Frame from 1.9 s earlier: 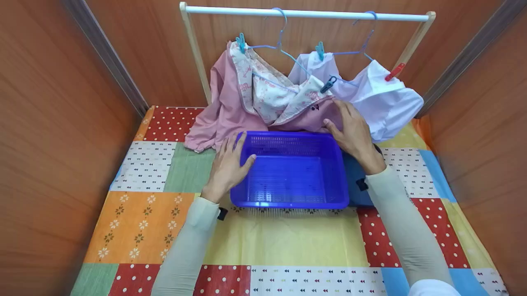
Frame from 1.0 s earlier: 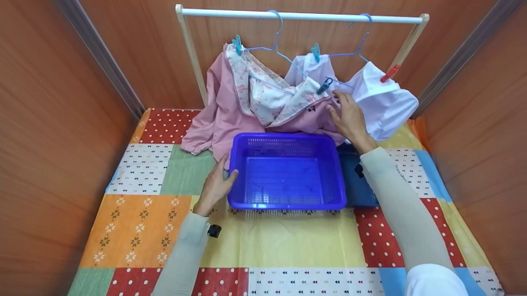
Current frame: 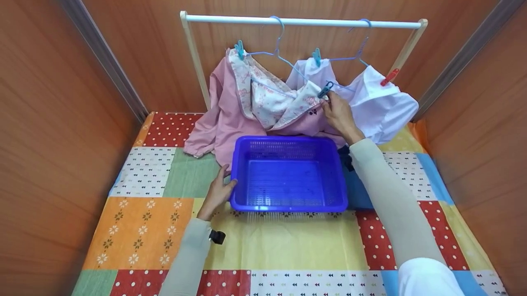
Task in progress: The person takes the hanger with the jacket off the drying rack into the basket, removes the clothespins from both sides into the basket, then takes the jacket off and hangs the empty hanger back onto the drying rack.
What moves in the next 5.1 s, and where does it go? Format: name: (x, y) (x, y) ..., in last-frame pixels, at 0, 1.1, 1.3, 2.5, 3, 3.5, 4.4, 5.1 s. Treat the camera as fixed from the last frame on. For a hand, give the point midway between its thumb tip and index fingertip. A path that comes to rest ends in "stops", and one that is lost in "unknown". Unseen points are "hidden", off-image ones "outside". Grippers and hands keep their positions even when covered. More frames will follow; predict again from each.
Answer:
pink jacket with floral lining: (255, 108) (255, 108) (255, 108) (256, 105) (257, 105) (262, 107) (265, 116) (269, 123)
blue wire hanger: (276, 55) (276, 56) (276, 55) (276, 47) (279, 47) (286, 50) (292, 72) (295, 93)
dark teal clothespin: (325, 90) (326, 89) (326, 89) (332, 78) (337, 78) (345, 83) (354, 100) (356, 116)
light turquoise clothespin: (240, 49) (239, 50) (238, 50) (234, 45) (234, 44) (240, 46) (241, 70) (242, 93)
right hand: (319, 98) (319, 98) (320, 98) (323, 88) (329, 89) (336, 93) (344, 110) (344, 126)

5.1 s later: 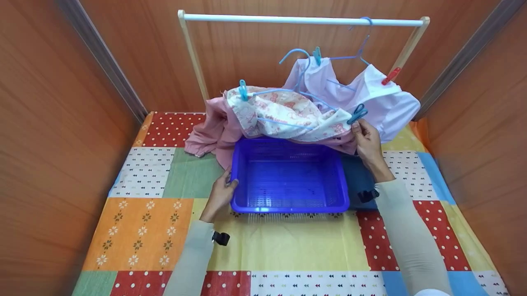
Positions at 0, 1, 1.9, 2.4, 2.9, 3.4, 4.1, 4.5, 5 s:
pink jacket with floral lining: (270, 122) (272, 134) (271, 143) stops
blue wire hanger: (296, 91) (297, 119) (288, 141) (290, 144) stops
dark teal clothespin: (357, 114) (353, 136) (342, 150) (341, 154) stops
light turquoise clothespin: (243, 90) (246, 125) (243, 153) (245, 155) stops
left hand: (230, 172) (231, 175) (230, 178) (229, 179) (215, 169) (232, 162) stops
right hand: (346, 124) (344, 147) (337, 159) (339, 164) (337, 163) (337, 162) (338, 163) (339, 162) (345, 159)

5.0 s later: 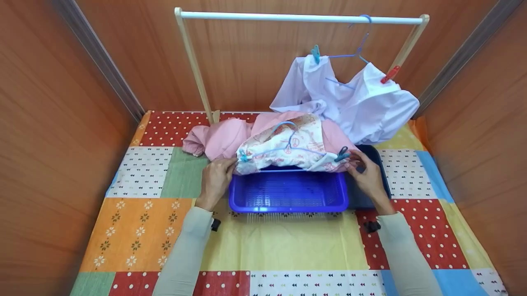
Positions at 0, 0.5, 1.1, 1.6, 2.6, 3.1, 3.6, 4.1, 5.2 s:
dark teal clothespin: (342, 155) (342, 155) (341, 155) (340, 156) (343, 157) (346, 156) (352, 155) (364, 157) (377, 164)
right hand: (345, 158) (345, 152) (341, 149) (338, 152) (340, 154) (345, 152) (350, 150) (358, 152) (371, 158)

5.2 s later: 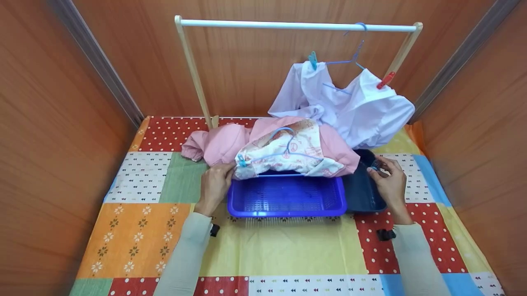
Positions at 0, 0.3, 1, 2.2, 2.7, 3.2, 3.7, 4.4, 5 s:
dark teal clothespin: (374, 169) (374, 171) (370, 176) (365, 190) stops
right hand: (369, 163) (368, 165) (363, 170) (364, 174) (364, 166) (353, 158) (333, 154) (292, 158) (262, 163)

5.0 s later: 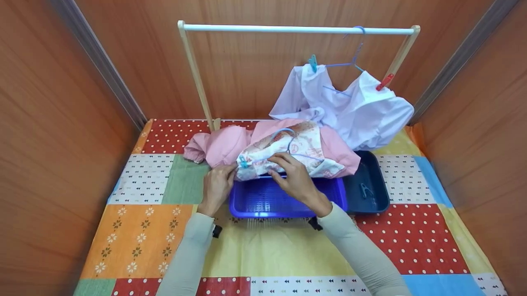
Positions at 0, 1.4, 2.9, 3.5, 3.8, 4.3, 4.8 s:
light turquoise clothespin: (244, 163) (244, 162) (244, 163) (246, 161) (246, 161) (250, 162) (259, 164)
right hand: (263, 165) (234, 161) (236, 164) (238, 162) (239, 162) (243, 163) (253, 165)

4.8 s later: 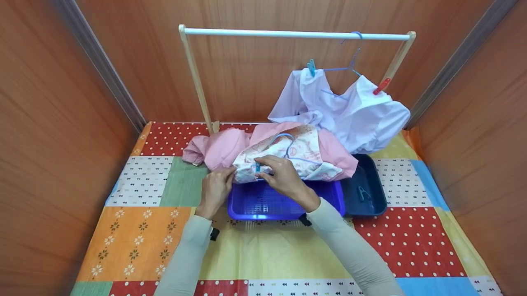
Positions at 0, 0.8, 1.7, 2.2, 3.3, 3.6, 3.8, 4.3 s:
light turquoise clothespin: (258, 167) (277, 167) (304, 164) (321, 165) (359, 161) (363, 164) (365, 165) (368, 168)
right hand: (251, 167) (271, 167) (299, 163) (317, 162) (353, 160) (358, 161) (359, 162) (362, 166)

